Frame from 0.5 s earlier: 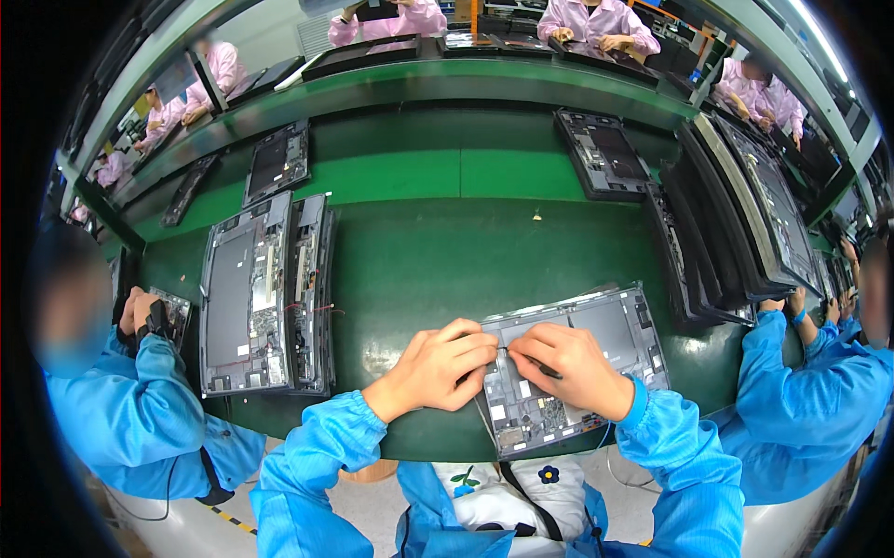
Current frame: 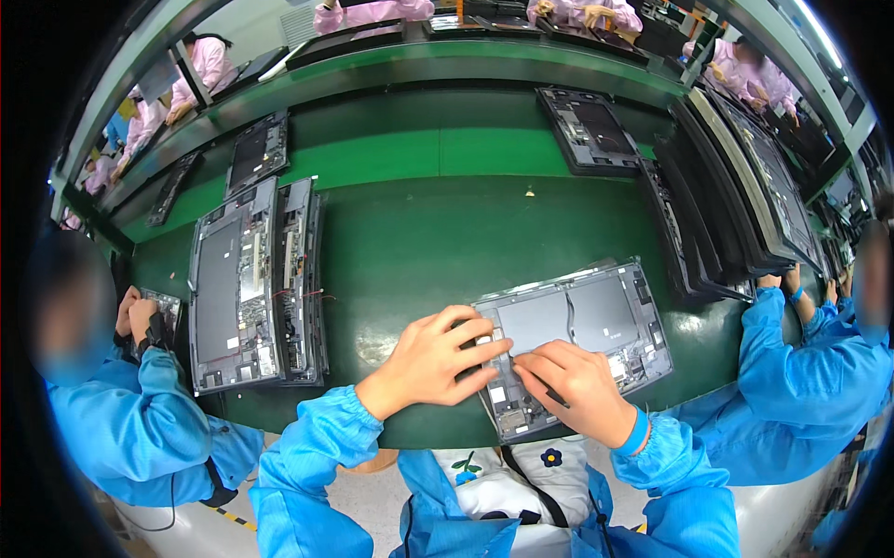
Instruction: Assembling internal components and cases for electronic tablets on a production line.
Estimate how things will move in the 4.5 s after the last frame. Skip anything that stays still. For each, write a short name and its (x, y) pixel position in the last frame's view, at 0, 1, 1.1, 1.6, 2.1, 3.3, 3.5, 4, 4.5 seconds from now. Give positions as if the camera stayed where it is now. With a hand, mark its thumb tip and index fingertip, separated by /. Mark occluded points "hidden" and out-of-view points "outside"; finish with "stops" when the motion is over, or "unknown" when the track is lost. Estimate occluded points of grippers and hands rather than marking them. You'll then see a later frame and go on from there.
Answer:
open tablet chassis on foam pad: (573, 349) (573, 349) (573, 349) (573, 349) (573, 349) (404, 123) (372, 135) stops
open tablet chassis with red wires: (590, 131) (590, 131) (590, 131) (590, 131) (590, 131) (590, 131) (590, 131) (550, 116) (549, 303)
thin black pry tool: (548, 389) (560, 401) (561, 400) (564, 404) (598, 389) (599, 300) (586, 300) (591, 290) (665, 293)
left hand: (490, 371)/(510, 345) (492, 389)/(516, 362) (492, 389)/(516, 362) (489, 401)/(518, 373) (486, 403)/(518, 375) (365, 110)/(356, 124) (337, 107)/(331, 111) (503, 127)/(470, 121) (588, 408)/(589, 358)
right hand: (527, 375)/(524, 367) (532, 384)/(532, 378) (532, 383)/(533, 377) (538, 386)/(538, 385) (570, 373)/(574, 374) (576, 290)/(570, 289) (570, 293)/(564, 288) (567, 286)/(561, 285) (641, 279)/(631, 284)

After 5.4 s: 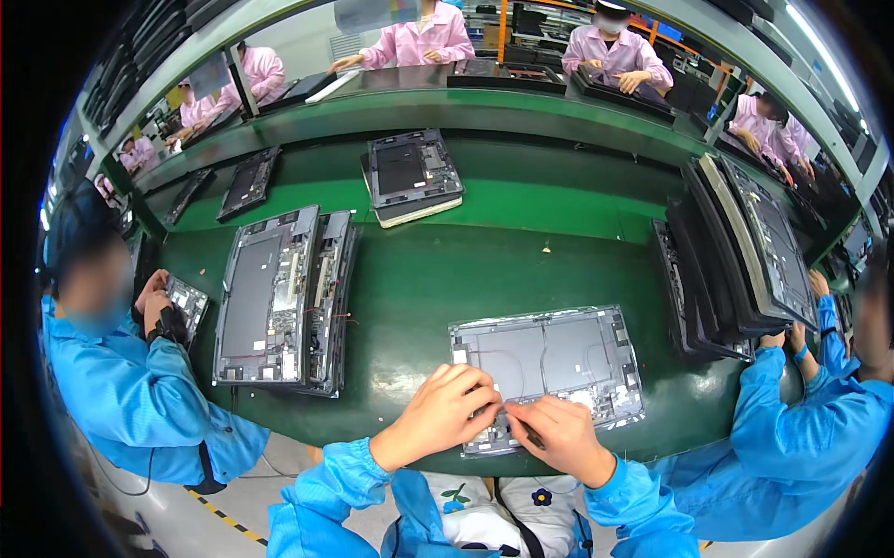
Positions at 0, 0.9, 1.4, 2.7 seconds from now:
thin black pry tool: (529, 432) (549, 446) (565, 448) (520, 364)
left hand: (494, 412)/(496, 401) (502, 402)/(504, 391) (463, 438)/(476, 421) (456, 390)/(463, 371)
right hand: (511, 420)/(513, 413) (531, 427)/(530, 411) (543, 428)/(535, 413) (502, 355)/(497, 345)

